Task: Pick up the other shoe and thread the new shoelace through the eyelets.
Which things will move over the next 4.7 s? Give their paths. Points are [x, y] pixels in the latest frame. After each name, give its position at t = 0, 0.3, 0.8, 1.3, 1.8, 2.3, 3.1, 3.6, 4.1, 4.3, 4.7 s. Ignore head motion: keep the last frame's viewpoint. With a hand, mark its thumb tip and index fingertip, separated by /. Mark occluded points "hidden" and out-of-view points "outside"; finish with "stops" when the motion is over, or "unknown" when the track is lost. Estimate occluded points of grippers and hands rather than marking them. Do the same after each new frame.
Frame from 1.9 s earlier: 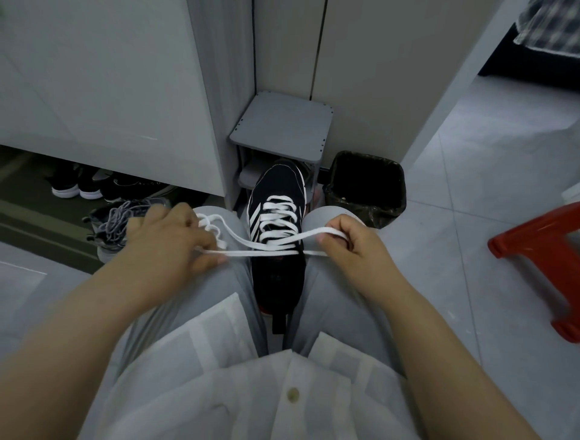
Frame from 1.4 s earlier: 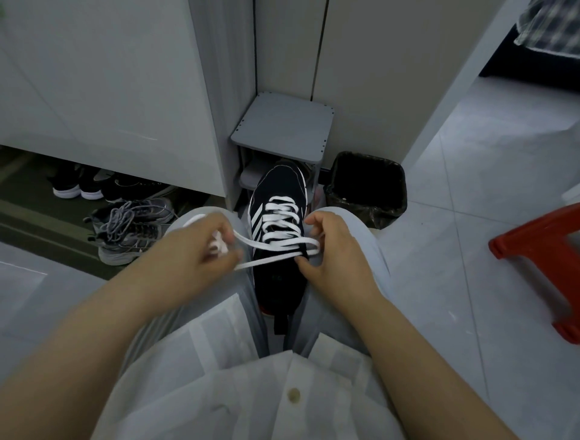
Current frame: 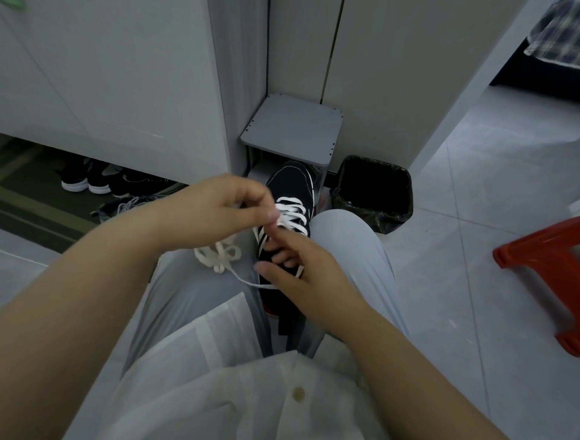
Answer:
white shoelace: [281, 225] [266, 221] [278, 229] [281, 233] [276, 232] [276, 233] [279, 232] [283, 238] [278, 231] stops
left hand: [289, 212]/[280, 229] [277, 150]/[295, 166] [204, 167]/[216, 182] [282, 217]/[291, 207] [257, 244]/[257, 247] [261, 251]/[259, 256] [264, 249]/[262, 244] [256, 223]/[254, 232] [262, 232]/[265, 239] [257, 215]/[257, 234] [250, 204]/[253, 227]
right hand: [255, 263]/[252, 232] [273, 217]/[257, 230] [335, 236]/[321, 250] [302, 244]/[290, 239] [265, 246]/[275, 274] [266, 254]/[274, 266] [277, 251]/[267, 249] [356, 214]/[353, 220] [285, 255]/[285, 243] [290, 254]/[285, 244] [299, 246]/[298, 245]

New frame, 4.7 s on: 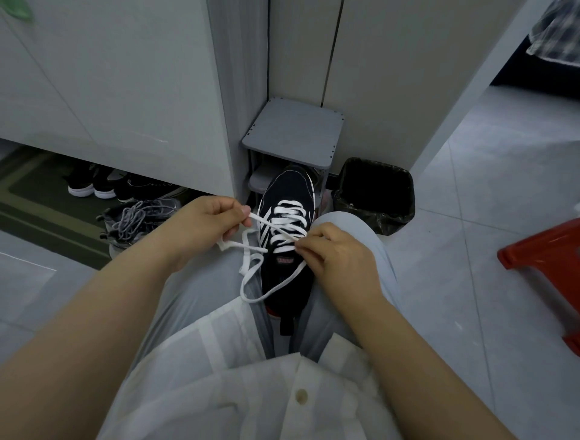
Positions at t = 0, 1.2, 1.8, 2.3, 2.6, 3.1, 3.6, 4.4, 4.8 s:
white shoelace: [278, 234] [286, 241] [294, 237] [285, 234] [283, 242] stops
left hand: [250, 206]/[252, 229] [260, 298]/[254, 267] [297, 247]/[299, 237] [280, 286]/[277, 282] [278, 294]/[259, 251] [280, 286]/[281, 290] [277, 206]/[278, 206] [274, 210]/[270, 218] [281, 226]/[272, 226]
right hand: [299, 248]/[298, 246] [329, 221]/[318, 233] [340, 295]/[338, 264] [271, 248]/[267, 244] [278, 286]/[275, 290] [294, 290]/[283, 296] [294, 207]/[294, 206] [296, 216]/[300, 221] [289, 228]/[300, 230]

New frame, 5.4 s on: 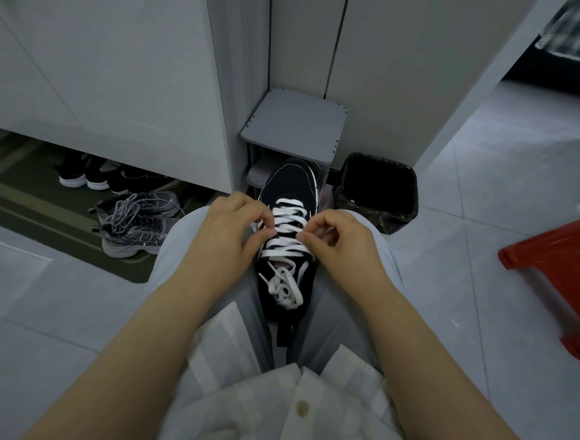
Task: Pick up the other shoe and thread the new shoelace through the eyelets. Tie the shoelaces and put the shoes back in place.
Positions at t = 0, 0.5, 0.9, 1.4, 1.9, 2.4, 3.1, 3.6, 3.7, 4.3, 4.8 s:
black sneaker with white stripes: [287, 241] [286, 242] [287, 242] [286, 244] [286, 244] [286, 243] [285, 245] [284, 244] [284, 243] [263, 235] [264, 269]
black sneaker with white stripes: hidden hidden hidden hidden hidden hidden hidden hidden hidden [304, 249] [303, 268]
white shoelace: [286, 247] [285, 249] [285, 250] [288, 249] [288, 247] [289, 250] [287, 252] [285, 252] [286, 250] [263, 222] [264, 267]
left hand: [272, 229]/[269, 227] [266, 235]/[258, 238] [279, 256]/[261, 256] [263, 252]/[272, 264] [256, 261]/[254, 262] [283, 290]/[271, 304] [276, 287]/[275, 277] [284, 295]/[259, 236] [285, 275]/[259, 236] [237, 226]/[236, 231] [253, 267]/[254, 260]
right hand: [298, 233]/[304, 237] [301, 239]/[306, 245] [295, 249]/[296, 250] [299, 277]/[298, 267] [303, 271]/[307, 277] [297, 289]/[297, 300] [289, 297]/[293, 294] [286, 304]/[281, 310] [286, 291]/[281, 294] [320, 218]/[320, 210] [296, 290]/[310, 277]

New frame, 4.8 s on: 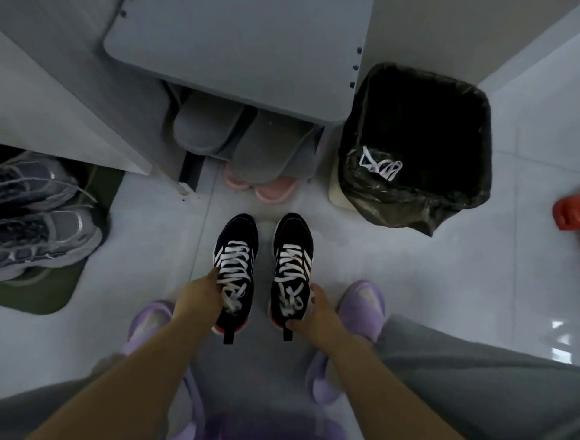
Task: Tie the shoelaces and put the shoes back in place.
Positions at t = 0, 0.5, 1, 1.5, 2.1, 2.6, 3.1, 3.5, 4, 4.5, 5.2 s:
black sneaker with white stripes: [235, 274] [237, 273] [237, 264] outside hidden hidden hidden hidden hidden hidden hidden
black sneaker with white stripes: [292, 271] [290, 267] [288, 261] [277, 338] outside outside outside outside outside outside outside
white shoelace: [234, 273] [236, 280] [237, 266] outside hidden hidden hidden hidden hidden hidden hidden
left hand: [214, 285]/[217, 267] [257, 327]/[217, 288] [262, 285]/[241, 263] [253, 317]/[229, 355] outside unknown
right hand: [284, 325]/[304, 289] [256, 316]/[300, 279] [265, 296]/[290, 280] outside/[299, 364] outside outside outside outside outside outside outside

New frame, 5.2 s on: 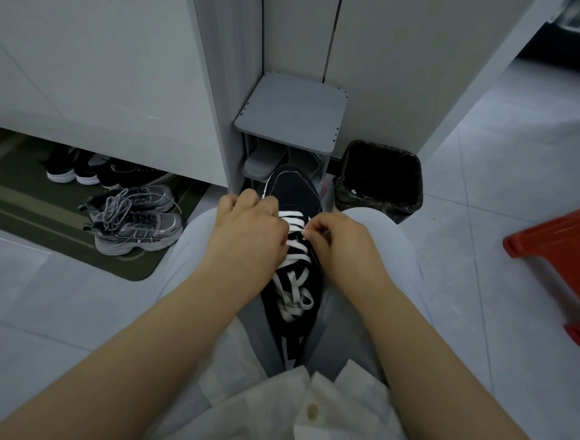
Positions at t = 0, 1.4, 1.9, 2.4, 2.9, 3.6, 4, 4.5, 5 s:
black sneaker with white stripes: [266, 271] [266, 271] [266, 271] [266, 271] [266, 271] [266, 271] [266, 271] [269, 253] [264, 266]
black sneaker with white stripes: [292, 255] [305, 248] [298, 247] [299, 248] [299, 249] [300, 251] [305, 240] [304, 250] [303, 256]
white shoelace: [268, 259] [268, 259] [268, 259] [268, 259] [268, 259] [268, 259] [268, 259] [269, 248] [262, 272]
left hand: [280, 258]/[272, 254] [298, 257]/[289, 244] [272, 240]/[274, 239] [285, 270]/[273, 276] [298, 291]/[282, 293] [301, 259]/[271, 246] [295, 210]/[281, 223] [281, 251]/[282, 249] [281, 287]/[255, 270]
right hand: [307, 229]/[306, 233] [308, 245]/[316, 247] [311, 248]/[319, 248] [317, 305]/[314, 300] [307, 286]/[310, 299] [304, 268]/[320, 249] [314, 224]/[322, 208] [306, 254]/[311, 253] [280, 279]/[304, 273]

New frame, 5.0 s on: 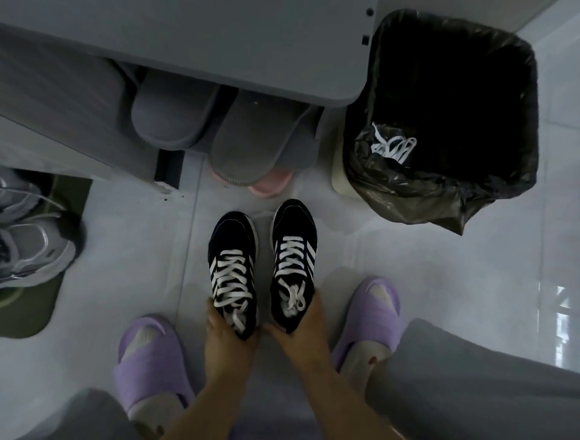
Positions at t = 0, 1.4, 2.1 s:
black sneaker with white stripes: [233, 274] hidden outside
black sneaker with white stripes: [294, 264] hidden outside
white shoelace: [232, 285] hidden outside

